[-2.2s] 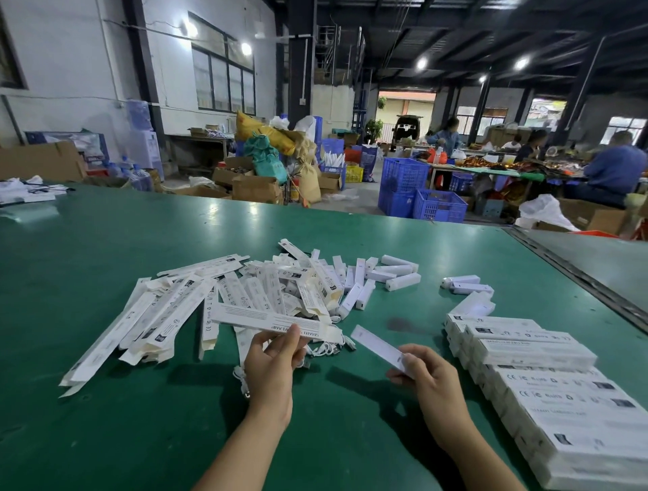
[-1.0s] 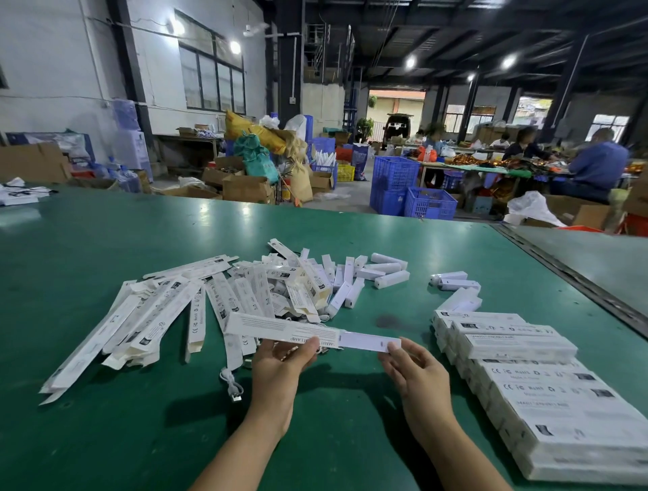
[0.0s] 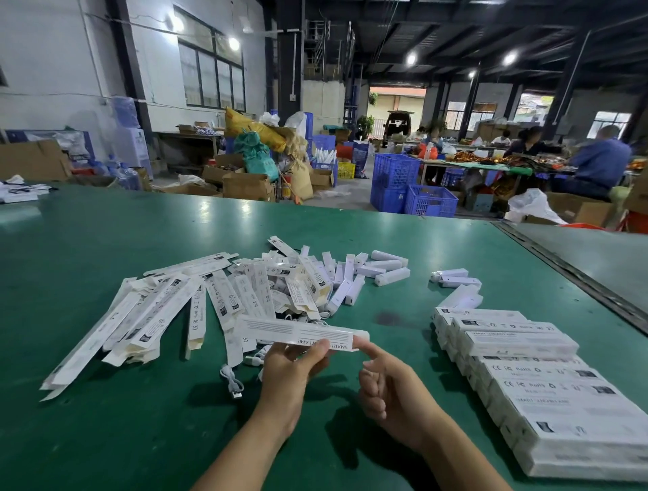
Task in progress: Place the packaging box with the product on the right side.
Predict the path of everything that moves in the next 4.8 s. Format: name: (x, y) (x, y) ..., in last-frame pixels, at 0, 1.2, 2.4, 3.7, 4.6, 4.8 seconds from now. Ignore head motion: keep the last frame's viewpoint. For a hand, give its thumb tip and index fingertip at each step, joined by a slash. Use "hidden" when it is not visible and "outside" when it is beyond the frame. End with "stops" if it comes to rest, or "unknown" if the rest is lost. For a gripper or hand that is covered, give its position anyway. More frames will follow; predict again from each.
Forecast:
long white printed packaging box: (298, 333) (233, 321) (246, 321) (250, 321) (289, 335) (287, 336)
coiled white USB cable: hidden (316, 383) (350, 387) (367, 385) (358, 380) (374, 374)
left hand: (326, 344)/(321, 334) (265, 320)/(254, 311) (276, 321)/(265, 312) (279, 323)/(268, 315) (319, 341)/(310, 341) (312, 336)/(319, 339)
right hand: (362, 373)/(341, 344) (312, 388)/(312, 371) (335, 406)/(355, 376) (358, 401)/(355, 365) (359, 393)/(349, 378) (376, 378)/(364, 350)

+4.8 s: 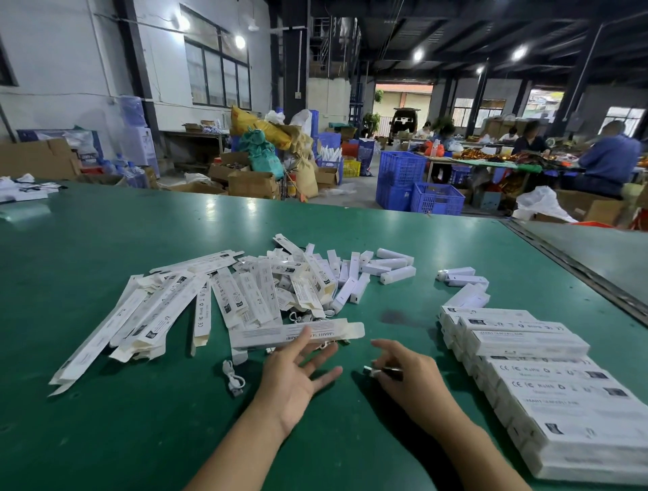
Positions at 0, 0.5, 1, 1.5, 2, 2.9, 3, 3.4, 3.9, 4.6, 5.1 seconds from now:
long white printed packaging box: (292, 333) (295, 336) (304, 335) (303, 333) (285, 323) (302, 325) (302, 324) (304, 326) (313, 319) (318, 324) (339, 327)
coiled white USB cable: (379, 372) (348, 364) (346, 362) (348, 366) (369, 341) (360, 346) (360, 345) hidden hidden hidden hidden
left hand: (317, 334)/(324, 336) (309, 327)/(339, 341) (317, 329)/(348, 336) (316, 328)/(347, 333) (308, 323)/(310, 329) (320, 329)/(320, 326) (321, 330)/(320, 326) (327, 334)/(323, 332) (323, 331)/(316, 334) (330, 333)/(323, 336) (351, 349)/(347, 325)
right hand: (381, 376)/(369, 348) (359, 366)/(350, 360) (341, 364)/(353, 373) (344, 382)/(339, 353) (369, 353)/(371, 329) (366, 351)/(368, 331) (365, 352)/(366, 332) (359, 353)/(366, 329) (350, 360)/(360, 338) (348, 362)/(347, 358) (357, 348)/(368, 354)

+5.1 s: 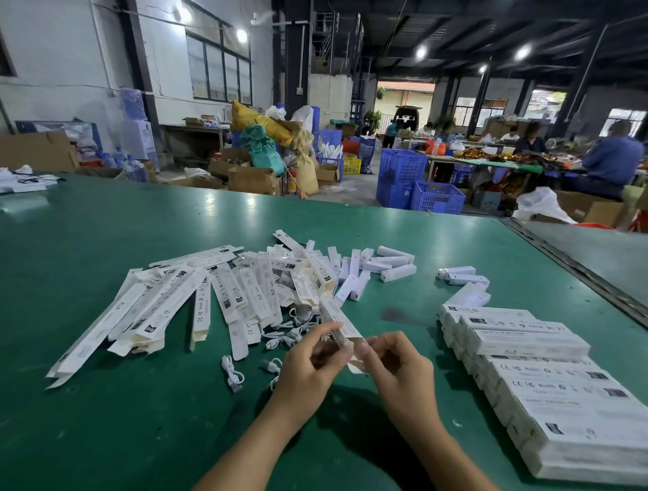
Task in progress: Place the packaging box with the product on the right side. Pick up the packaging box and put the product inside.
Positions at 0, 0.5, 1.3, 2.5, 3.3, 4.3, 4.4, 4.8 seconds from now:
long white printed packaging box: (340, 324) (334, 322) (336, 322) (372, 334) (536, 359) stops
long white printed packaging box: (306, 286) (306, 286) (306, 286) (306, 286) (306, 286) (346, 309) (383, 332) (367, 342)
left hand: (352, 347)/(348, 322) (341, 339)/(340, 323) (343, 344)/(346, 328) (356, 351)/(366, 340) (345, 356)/(350, 339) (360, 322)/(361, 311) (392, 357)/(397, 350) (397, 368)/(384, 365)
right hand: (358, 346)/(369, 351) (351, 366)/(346, 349) (355, 354)/(354, 352) (359, 359)/(347, 355) (455, 360)/(455, 357) (401, 343)/(387, 342) (404, 340)/(374, 350) (375, 372)/(359, 353)

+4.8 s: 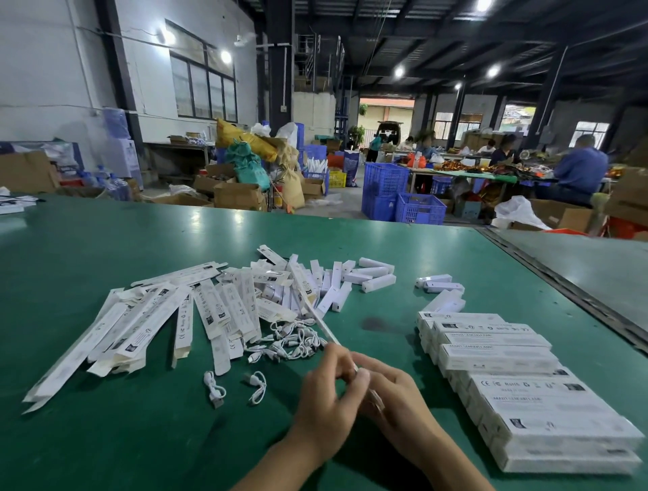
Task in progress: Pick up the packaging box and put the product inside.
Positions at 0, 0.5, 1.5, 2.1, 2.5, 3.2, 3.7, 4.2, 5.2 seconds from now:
long white printed packaging box: (341, 350) (323, 369) (337, 340) (329, 332) (329, 331) (323, 344) (264, 322) (248, 328) (250, 318)
white stick-shaped product: (327, 302) (327, 302) (327, 302) (327, 302) (327, 302) (327, 302) (327, 302) (328, 304) (329, 347)
left hand: (369, 373)/(357, 371) (319, 344)/(311, 332) (345, 366)/(342, 335) (341, 353)/(342, 333) (337, 354)/(341, 336) (310, 344)/(316, 332) (273, 323)/(283, 334) (252, 326)/(261, 333) (270, 319)/(268, 328)
right hand: (350, 379)/(336, 362) (340, 384)/(339, 368) (348, 380)/(353, 378) (342, 375)/(337, 358) (349, 372)/(345, 362) (351, 379)/(351, 344) (330, 319)/(328, 316) (336, 316)/(339, 317) (342, 356)/(335, 345)

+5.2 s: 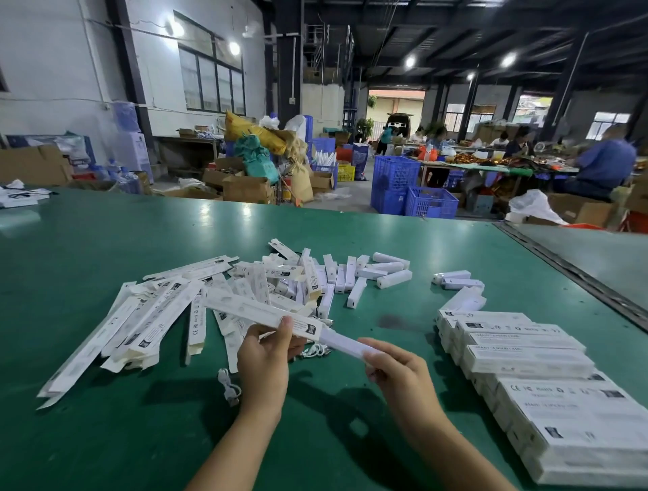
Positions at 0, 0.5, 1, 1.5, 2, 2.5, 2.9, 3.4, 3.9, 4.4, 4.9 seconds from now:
long white printed packaging box: (265, 315) (309, 334) (202, 322) (232, 325) (241, 326) (266, 327) (286, 324) (291, 324) (314, 326) (312, 333) (312, 333)
coiled white USB cable: (271, 386) (271, 386) (271, 386) (302, 395) (299, 404) (329, 359) hidden hidden hidden hidden hidden
left hand: (287, 316)/(284, 325) (335, 340)/(329, 333) (228, 314)/(232, 321) (248, 319)/(250, 329) (257, 324)/(257, 329) (281, 327)/(280, 325) (302, 332)/(307, 333) (303, 332)/(307, 332) (342, 358)/(331, 315) (323, 344)/(325, 324) (321, 346)/(331, 330)
right hand: (363, 357)/(355, 344) (372, 334)/(362, 367) (273, 416)/(274, 373) (316, 384)/(296, 365) (298, 401)/(297, 394) (324, 367)/(335, 340) (330, 361)/(348, 341) (330, 367)/(339, 345) (345, 359)/(357, 369) (333, 374)/(328, 359) (335, 363)/(337, 345)

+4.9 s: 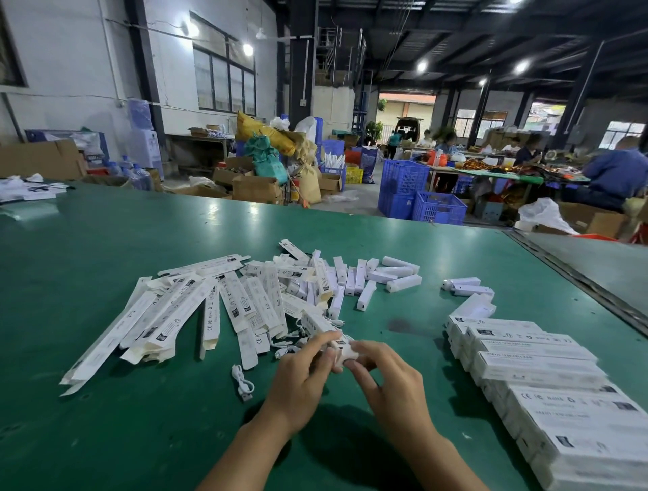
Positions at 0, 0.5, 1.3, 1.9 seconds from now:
long white printed packaging box: (326, 334) (324, 330) (354, 314) (540, 378)
left hand: (335, 347)/(344, 332) (335, 351)/(344, 335) (343, 356)/(353, 320) (353, 378)/(349, 336)
right hand: (348, 364)/(351, 346) (349, 363)/(349, 360) (348, 356)/(344, 345) (474, 370)/(469, 377)

